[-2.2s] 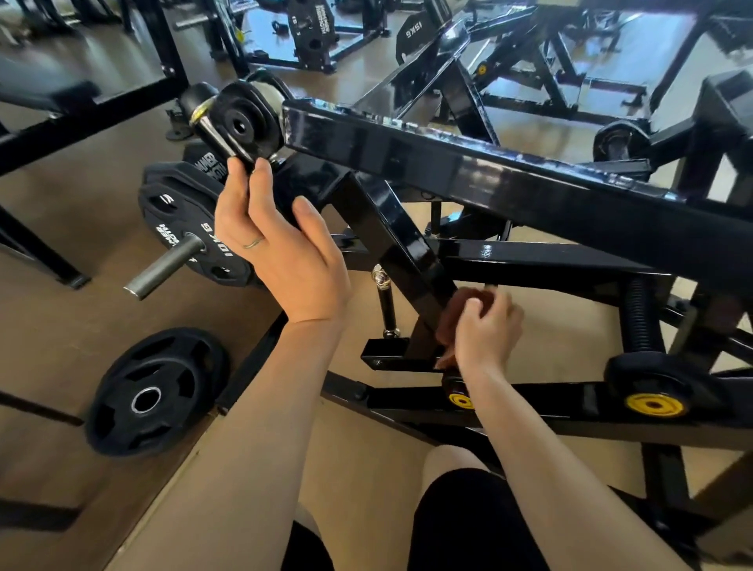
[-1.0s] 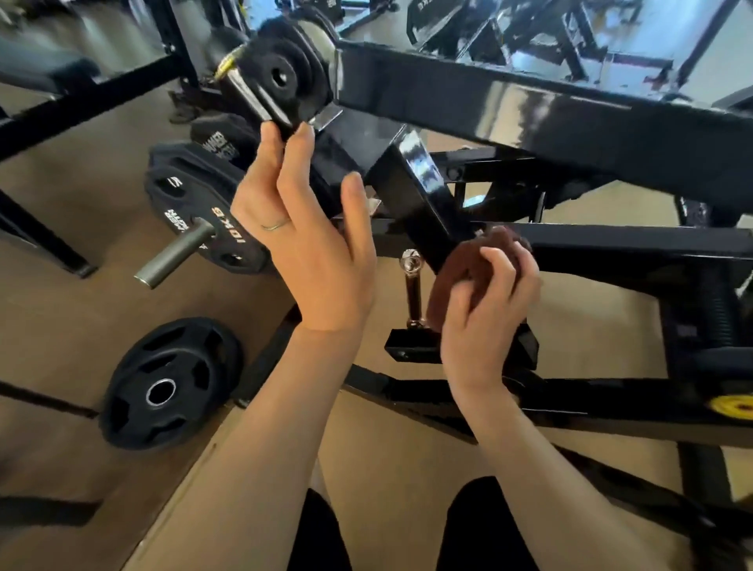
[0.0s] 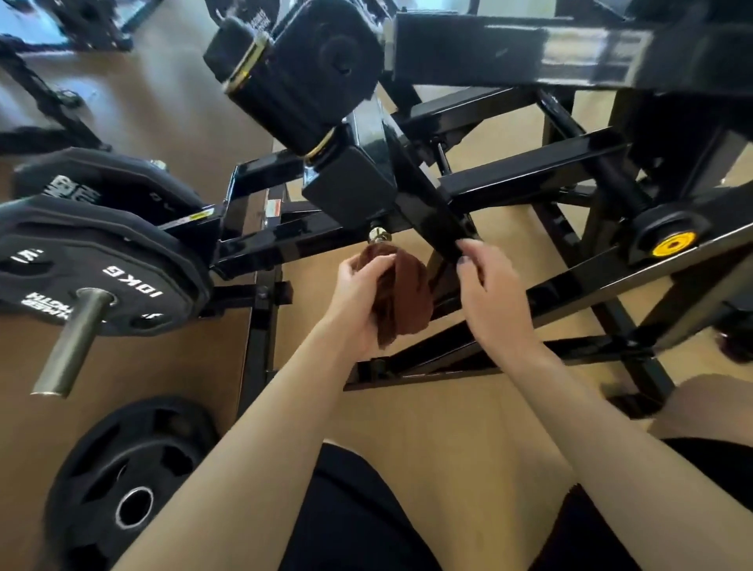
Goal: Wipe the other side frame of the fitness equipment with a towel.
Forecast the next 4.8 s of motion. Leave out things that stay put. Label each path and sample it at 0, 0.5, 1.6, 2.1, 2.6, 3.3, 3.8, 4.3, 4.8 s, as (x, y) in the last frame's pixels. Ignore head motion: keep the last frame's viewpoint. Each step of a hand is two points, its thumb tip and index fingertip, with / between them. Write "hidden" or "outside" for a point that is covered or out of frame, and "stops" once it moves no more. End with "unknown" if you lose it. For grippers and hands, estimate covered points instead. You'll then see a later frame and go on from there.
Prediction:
brown towel: (400, 292) (424, 250) (423, 259) (417, 272) (399, 296) (397, 294) (400, 298) (376, 309) (335, 357)
left hand: (387, 254)/(377, 257) (433, 251)/(439, 227) (439, 279)/(440, 254) (422, 290)/(430, 271) (399, 327)/(408, 307) (397, 323)/(402, 306) (396, 325)/(407, 312) (373, 333)/(379, 323) (337, 355)/(341, 326)
right hand: (463, 257)/(456, 239) (456, 240)/(454, 199) (444, 270)/(459, 201) (448, 275)/(459, 202) (447, 277)/(458, 205) (450, 278)/(457, 206) (450, 278)/(457, 207) (447, 280)/(457, 206) (398, 355)/(381, 318)

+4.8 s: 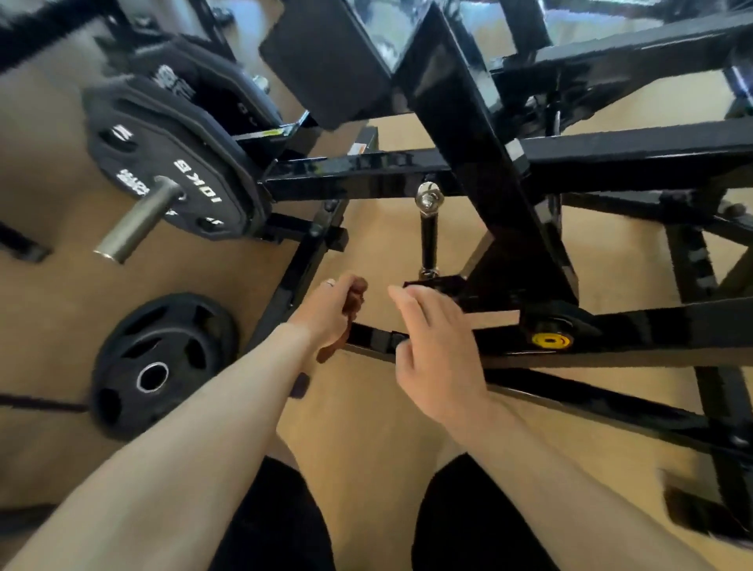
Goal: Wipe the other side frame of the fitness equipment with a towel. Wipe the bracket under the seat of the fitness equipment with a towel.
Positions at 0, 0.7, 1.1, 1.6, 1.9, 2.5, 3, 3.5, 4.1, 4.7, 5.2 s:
brown towel: (347, 313) (362, 324) (373, 327) (346, 320) (315, 312) (264, 328) (288, 300) (281, 309) (310, 244) (307, 254) (299, 318)
left hand: (350, 312)/(364, 284) (391, 343)/(397, 318) (371, 345)/(380, 315) (374, 342)/(382, 318) (321, 336)/(334, 310) (270, 347)/(270, 321) (297, 317)/(299, 290) (288, 333)/(292, 304) (320, 259)/(314, 240) (317, 271)/(312, 251) (318, 347)/(329, 322)
right hand: (400, 331)/(394, 284) (412, 355)/(414, 341) (407, 354)/(413, 339) (404, 356)/(408, 332) (342, 343)/(345, 292) (336, 344)/(335, 319) (335, 343)/(336, 322) (327, 343)/(336, 323) (320, 342)/(336, 326) (321, 339)/(339, 326) (349, 357)/(359, 330)

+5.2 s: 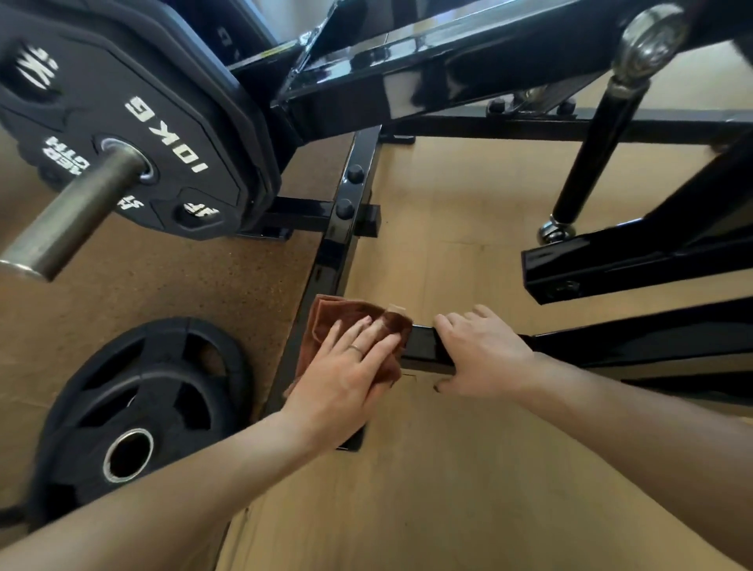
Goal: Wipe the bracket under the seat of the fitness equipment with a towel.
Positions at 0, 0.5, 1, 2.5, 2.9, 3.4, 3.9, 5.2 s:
brown towel: (351, 332) (364, 311) (426, 326) hidden hidden hidden hidden hidden
left hand: (390, 374)/(397, 333) (369, 341)/(374, 316) (451, 368)/(467, 334) unknown
right hand: (429, 382)/(438, 339) (466, 374)/(474, 339) (497, 373)/(480, 313) unknown

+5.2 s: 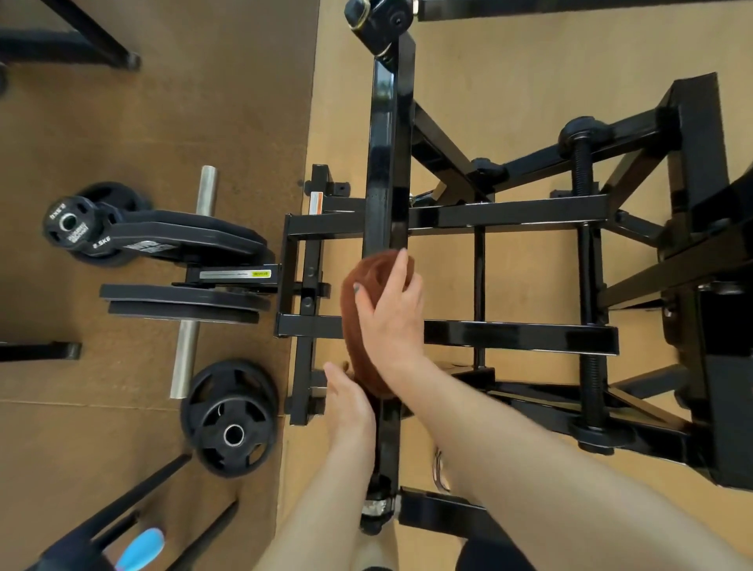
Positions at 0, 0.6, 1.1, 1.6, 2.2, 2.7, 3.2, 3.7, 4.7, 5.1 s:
brown towel: (367, 306) (371, 311) (369, 316) (372, 243) (375, 168) (377, 176) (387, 110) (388, 126) (414, 122) (437, 137)
left hand: (325, 363)/(338, 368) (343, 369)/(348, 378) (355, 373)/(361, 376) (337, 375)/(353, 376) (335, 328)/(355, 334) (327, 250)/(352, 265) (334, 251)/(359, 271) (333, 250)/(362, 270) (374, 111)/(381, 151) (373, 118)/(379, 154)
right hand: (360, 281)/(406, 245) (358, 301)/(403, 258) (356, 324)/(399, 279) (364, 253)/(403, 207) (368, 160)/(392, 117) (368, 170)/(383, 133) (371, 88)/(381, 61) (373, 109)/(385, 85) (437, 101)/(436, 124) (444, 111)/(451, 130)

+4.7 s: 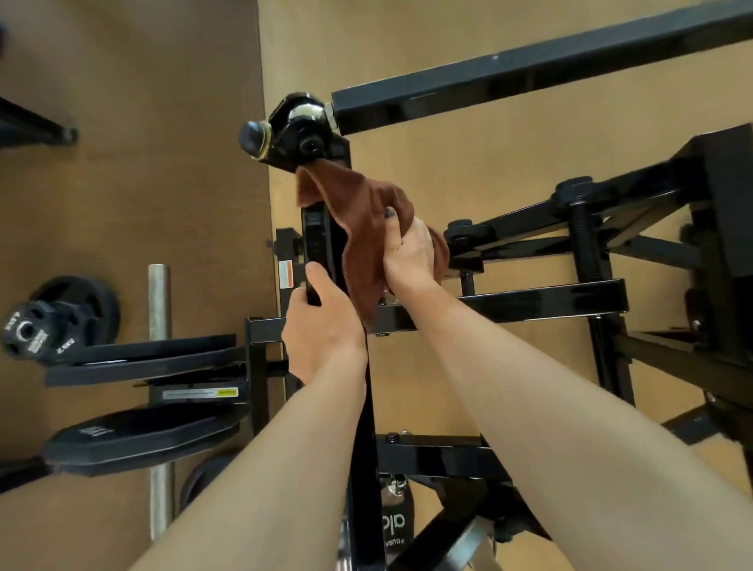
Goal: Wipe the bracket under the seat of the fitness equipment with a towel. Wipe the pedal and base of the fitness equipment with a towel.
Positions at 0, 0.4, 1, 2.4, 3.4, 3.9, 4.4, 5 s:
brown towel: (367, 226) (399, 235) (436, 245) (412, 234) (466, 310) (425, 308) (562, 306) (536, 303)
left hand: (303, 263)/(326, 291) (305, 266)/(323, 297) (307, 269)/(334, 300) (308, 262)/(327, 291) (308, 262)/(316, 281) (307, 262)/(323, 288) (305, 261)/(308, 282) (306, 262)/(311, 284)
right hand: (389, 205)/(395, 217) (401, 210)/(415, 217) (446, 223)/(451, 240) (417, 220)/(420, 232) (483, 324)/(479, 290) (414, 337)/(412, 299) (574, 312)/(606, 282) (517, 329)/(513, 289)

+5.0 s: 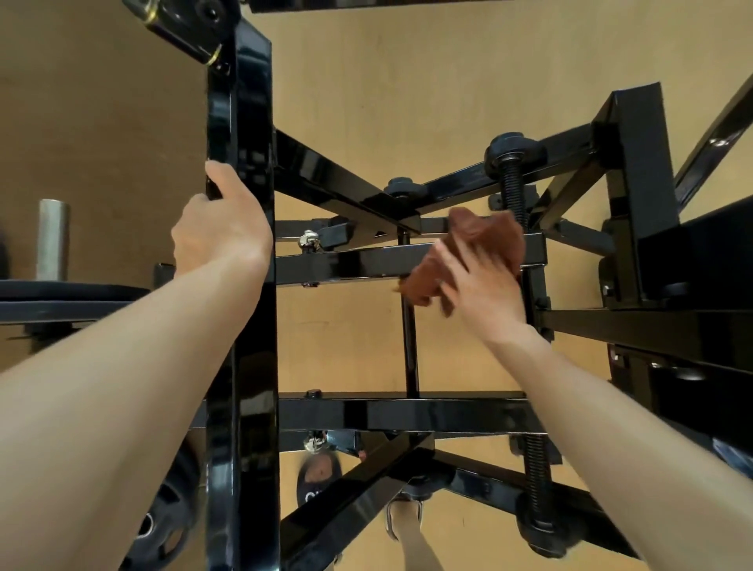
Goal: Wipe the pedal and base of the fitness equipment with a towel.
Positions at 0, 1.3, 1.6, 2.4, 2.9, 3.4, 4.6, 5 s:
brown towel: (464, 254) (474, 250) (399, 276) (474, 411) (371, 408) (412, 407) (403, 409) (356, 406)
left hand: (205, 159)/(220, 203) (207, 158)/(216, 199) (212, 166)/(176, 191) (258, 360)/(211, 361) (258, 357)/(207, 358) (257, 358)/(209, 359) (257, 359)/(205, 360) (257, 358)/(212, 361)
right hand: (445, 281)/(443, 239) (445, 282)/(432, 237) (360, 302)/(351, 273) (484, 459)/(449, 417) (385, 440)/(351, 415) (413, 436)/(379, 409) (418, 453)/(374, 436) (390, 434)/(343, 426)

